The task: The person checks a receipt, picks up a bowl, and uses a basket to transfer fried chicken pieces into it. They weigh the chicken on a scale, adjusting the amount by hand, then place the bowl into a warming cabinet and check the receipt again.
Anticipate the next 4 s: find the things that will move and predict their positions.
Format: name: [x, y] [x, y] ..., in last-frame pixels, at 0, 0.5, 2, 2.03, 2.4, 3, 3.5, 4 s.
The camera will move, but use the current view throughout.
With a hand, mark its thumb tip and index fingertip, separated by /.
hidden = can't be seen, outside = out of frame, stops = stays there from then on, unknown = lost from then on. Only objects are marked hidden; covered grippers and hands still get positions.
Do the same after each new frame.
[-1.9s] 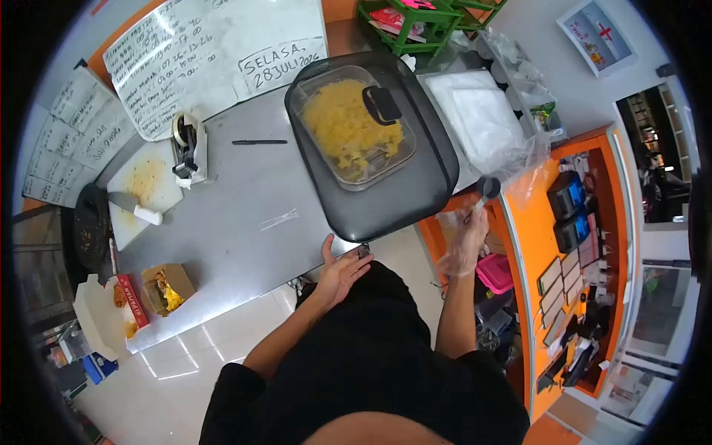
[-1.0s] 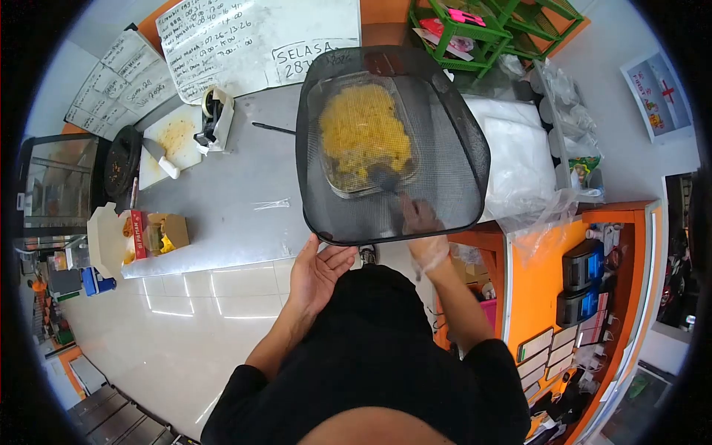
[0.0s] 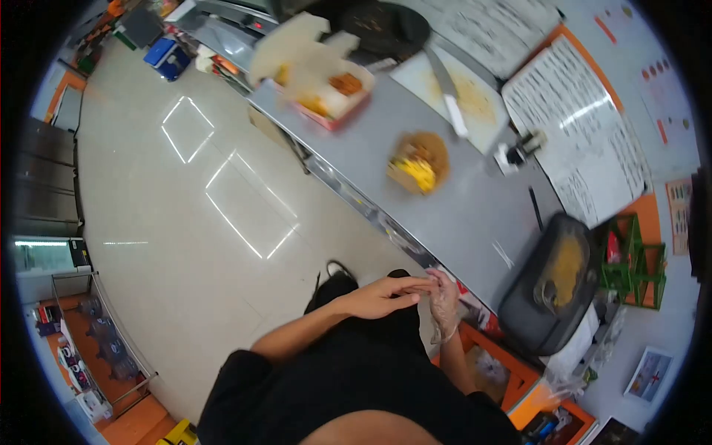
red and white takeaway box: [284, 58] [284, 58] [307, 56] [307, 55] [312, 54] [307, 65] [302, 71] [302, 71]
white-handled knife: [447, 91] [447, 91] [459, 107] [459, 106] [457, 102] [343, 82] [332, 84] [333, 71]
left hand: [418, 297]/[435, 282] [214, 126]/[222, 126] [292, 82]/[315, 74] [292, 83]/[314, 74] [294, 86]/[315, 75] [285, 100]/[305, 86] [266, 110]/[286, 96] [228, 90]/[235, 88]
right hand: [429, 284]/[431, 276] [432, 214]/[439, 213] [437, 99]/[456, 103] [437, 99]/[456, 101] [430, 94]/[436, 102] [291, 88]/[309, 84] [293, 95]/[306, 88] [215, 62]/[221, 56]

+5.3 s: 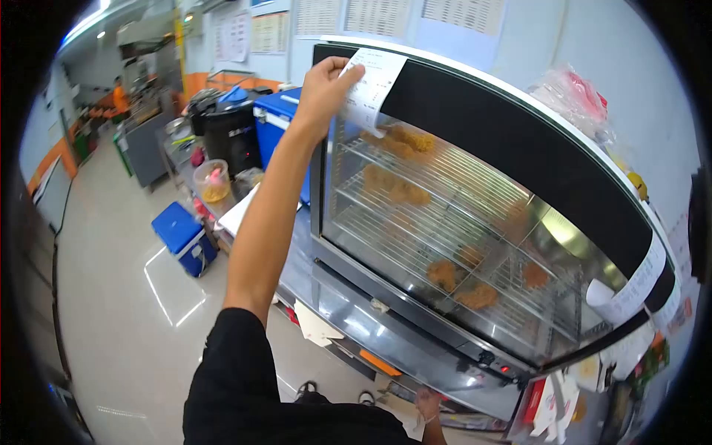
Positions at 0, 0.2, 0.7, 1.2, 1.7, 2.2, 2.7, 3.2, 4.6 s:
short order receipt: [369, 89] [384, 144] [518, 292] hidden hidden hidden hidden hidden hidden
left hand: [361, 66]/[360, 73] [369, 125]/[369, 119] [520, 276]/[520, 265] unknown
right hand: [415, 394]/[416, 394] [388, 396]/[390, 393] outside outside unknown

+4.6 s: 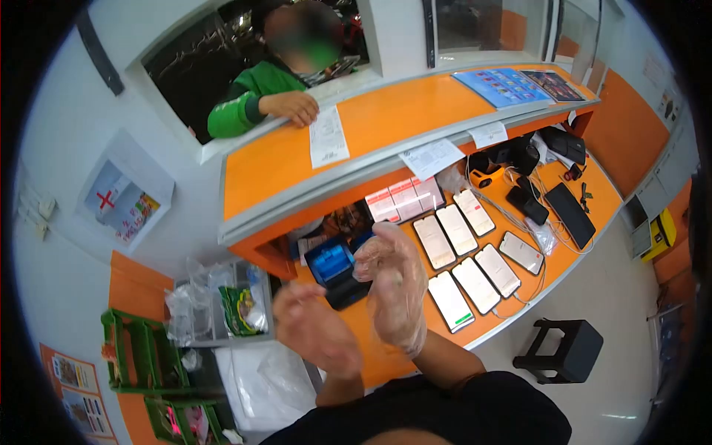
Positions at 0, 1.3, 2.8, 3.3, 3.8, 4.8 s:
left hand: [327, 345]/[289, 298] [514, 348]/[512, 336] unknown
right hand: [381, 270]/[376, 227] [528, 266]/[512, 223] [460, 443]/[464, 438] outside unknown

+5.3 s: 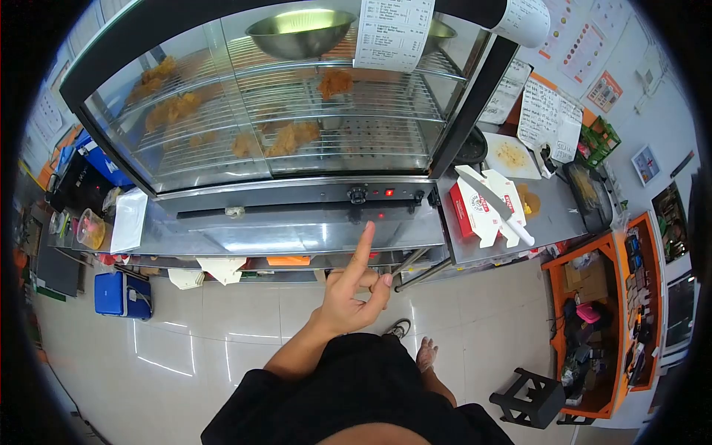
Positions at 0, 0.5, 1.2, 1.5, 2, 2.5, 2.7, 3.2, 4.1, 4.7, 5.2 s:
brown sauce sachet: hidden hidden hidden hidden hidden hidden hidden [601, 156] [628, 164] [623, 218] [578, 203]
left hand: [384, 278]/[363, 223] [476, 343]/[498, 315] [581, 320]/[580, 331] [614, 252]/[614, 263] [628, 213]/[627, 220] [625, 204]/[624, 208] [627, 198]/[626, 202] [625, 192]/[623, 194] [628, 168]/[624, 158] [621, 219]/[619, 218] [577, 206]/[576, 206]
right hand: [421, 338]/[427, 338] [444, 344]/[444, 345] [530, 329]/[528, 328] [591, 255]/[589, 255] [630, 177]/[629, 177] [603, 159]/[602, 157] [598, 159]/[596, 158] [603, 158]/[601, 157] [629, 156]/[628, 157] [624, 217]/[624, 214] [577, 196]/[578, 197]

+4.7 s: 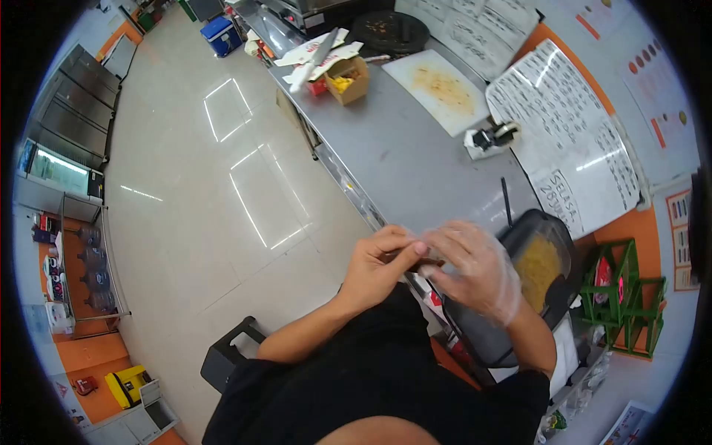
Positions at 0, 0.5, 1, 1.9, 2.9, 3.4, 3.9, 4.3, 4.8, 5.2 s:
short order receipt: hidden hidden hidden hidden hidden outside outside [270, 379] [174, 82] outside
brown sauce sachet: [428, 260] [344, 74] [331, 56] [343, 57] hidden hidden hidden hidden hidden hidden
left hand: [420, 249]/[427, 250] [338, 76]/[335, 72] [328, 58]/[328, 55] [335, 75]/[339, 64] outside outside outside/[442, 441] [289, 343]/[302, 318] [186, 86]/[184, 73] outside
right hand: [434, 261]/[432, 240] [359, 73]/[350, 67] [343, 57]/[339, 54] [400, 89]/[402, 81] outside outside outside [293, 338]/[296, 319] [210, 79]/[215, 81] [215, 36]/[217, 39]

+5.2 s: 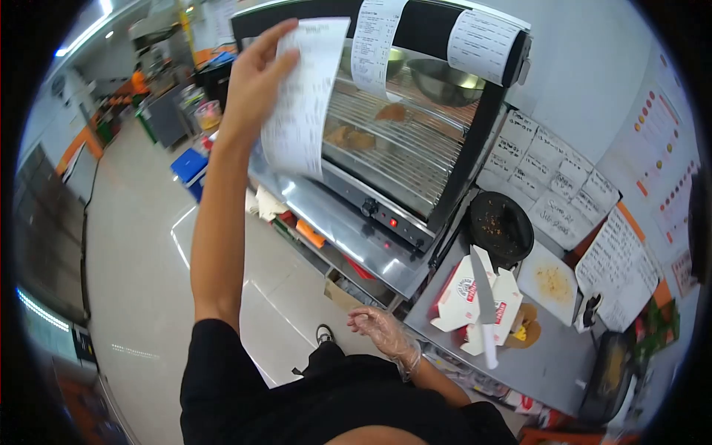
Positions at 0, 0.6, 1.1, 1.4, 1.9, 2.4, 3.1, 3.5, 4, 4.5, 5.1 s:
short order receipt: [303, 98] [324, 23] [323, 46] [320, 50] [322, 46] [320, 44] [319, 37] [306, 33] stops
long order receipt: [375, 47] [375, 47] [375, 47] [375, 47] [375, 47] [375, 47] [363, 70] [361, 70] [359, 70] [358, 71] [366, 73]
left hand: [298, 57]/[297, 31] [318, 3]/outside [321, 2]/[326, 0] [323, 6]/outside [323, 6]/outside [323, 5]/outside [317, 2]/outside [302, 18]/[303, 5] [341, 82]/[348, 84] [343, 84]/[348, 86] [347, 90]/[352, 92]
right hand: [359, 318]/[351, 314] [352, 256]/[354, 256] [335, 253]/[338, 254] [327, 255]/[331, 255] [326, 247]/[330, 250] [368, 99]/[394, 90] [367, 83]/[377, 81] [365, 83]/[376, 80] [365, 79]/[377, 76] [355, 98]/[369, 93] [363, 104]/[374, 101]

